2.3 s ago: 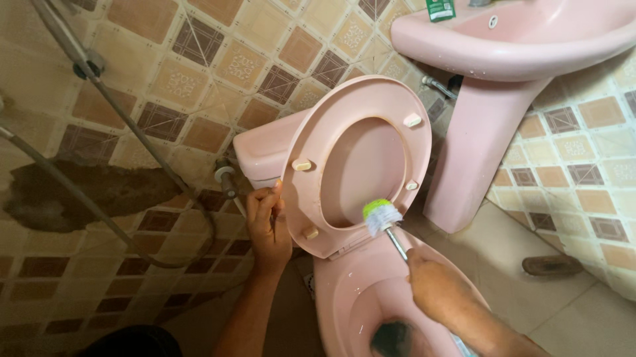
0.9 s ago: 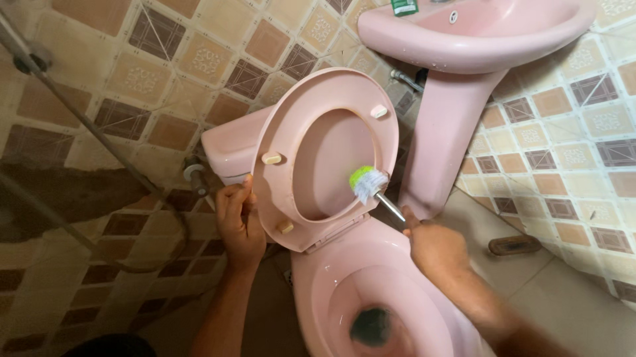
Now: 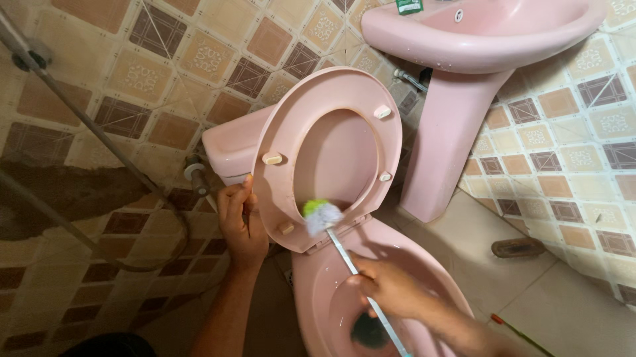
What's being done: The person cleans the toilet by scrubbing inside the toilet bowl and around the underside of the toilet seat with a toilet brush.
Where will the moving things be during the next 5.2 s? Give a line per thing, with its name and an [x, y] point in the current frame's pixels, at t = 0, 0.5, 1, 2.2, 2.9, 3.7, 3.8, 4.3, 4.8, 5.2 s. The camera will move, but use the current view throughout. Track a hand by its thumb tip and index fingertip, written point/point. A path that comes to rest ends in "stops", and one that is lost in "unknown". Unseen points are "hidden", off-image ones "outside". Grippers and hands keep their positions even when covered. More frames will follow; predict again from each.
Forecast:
toilet brush with green and white bristles: [347, 260] [373, 245] [401, 195] [386, 228] [315, 247] [324, 236] [315, 249] [323, 263] [326, 231] [322, 229]
right hand: [353, 286]/[343, 258] [387, 263]/[370, 243] [416, 229]/[415, 207] [389, 247]/[397, 246] [312, 272]/[310, 235] [329, 268]/[336, 231] [327, 280]/[326, 241] [337, 278]/[336, 255] [341, 255]/[341, 239] [336, 253]/[343, 249]

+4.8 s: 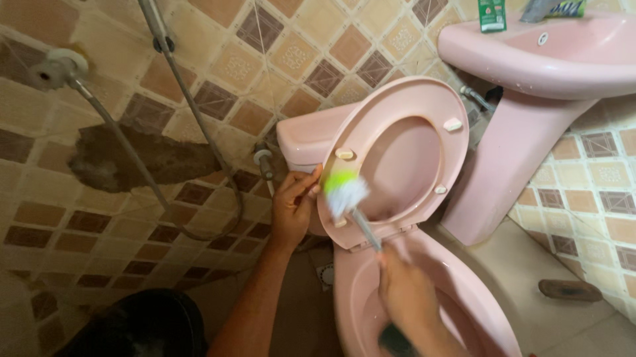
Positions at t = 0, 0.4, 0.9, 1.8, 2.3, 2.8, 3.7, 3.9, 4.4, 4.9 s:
toilet brush with green and white bristles: [370, 235] [367, 233] [367, 229] [368, 252] [363, 242] [370, 224] [386, 251] [384, 219] [389, 217] [377, 227]
left hand: [318, 187]/[319, 166] [317, 188]/[319, 174] [314, 188]/[317, 175] [316, 193]/[317, 178] [317, 192]/[317, 178] [314, 191]/[316, 178] [318, 194]/[317, 175] [318, 196]/[317, 177] stops
right hand: [382, 261]/[383, 245] [379, 257]/[385, 255] [378, 253]/[382, 252] [377, 271]/[384, 271] [375, 264]/[383, 267] [379, 246]/[386, 247] [396, 267]/[406, 260] [400, 240]/[400, 219] [403, 235]/[401, 214] [389, 243]/[389, 222]

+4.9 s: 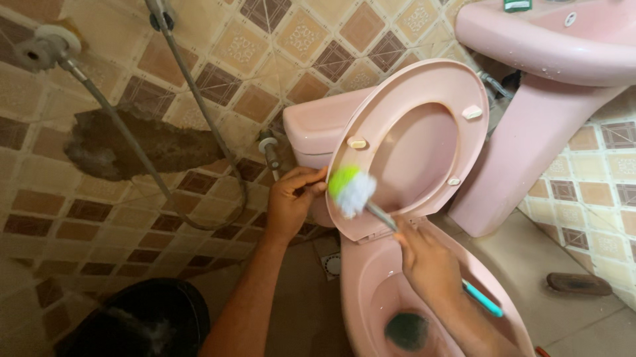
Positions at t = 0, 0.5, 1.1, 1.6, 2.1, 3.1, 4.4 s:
toilet brush with green and white bristles: [386, 219] [377, 210] [383, 240] [373, 239] [387, 238] [363, 247] [379, 258]
left hand: [326, 185]/[326, 169] [316, 176]/[324, 169] [324, 177]/[322, 168] stops
right hand: [398, 236]/[399, 215] [388, 234]/[388, 210] [412, 265]/[387, 231] [390, 266]/[382, 229] [399, 254]/[398, 232] [373, 257]/[376, 271] [389, 274]/[392, 288]

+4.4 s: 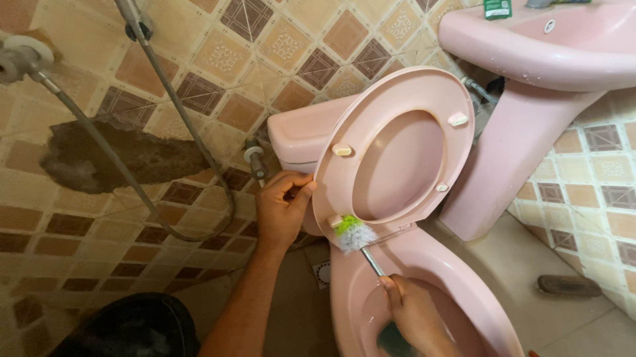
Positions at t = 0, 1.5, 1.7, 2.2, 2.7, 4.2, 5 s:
toilet brush with green and white bristles: [374, 264] [370, 265] [388, 267] [426, 251] [442, 286] [427, 154] [445, 137]
right hand: [384, 280]/[388, 294] [379, 277]/[383, 280] [394, 273]/[398, 271] [435, 261]/[433, 255] [450, 286]/[448, 283] [449, 186]/[434, 154] [466, 170]/[449, 147]

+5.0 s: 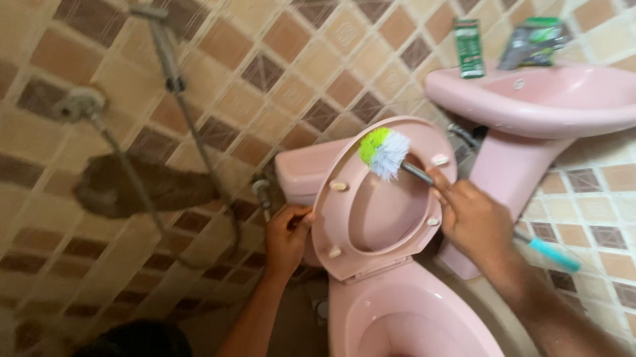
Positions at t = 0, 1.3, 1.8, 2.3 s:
toilet brush with green and white bristles: [422, 176] [446, 147] [427, 171] [440, 154]
right hand: [441, 204]/[426, 184] [456, 164]/[444, 150] [445, 180]/[440, 166] [445, 176]/[443, 161]

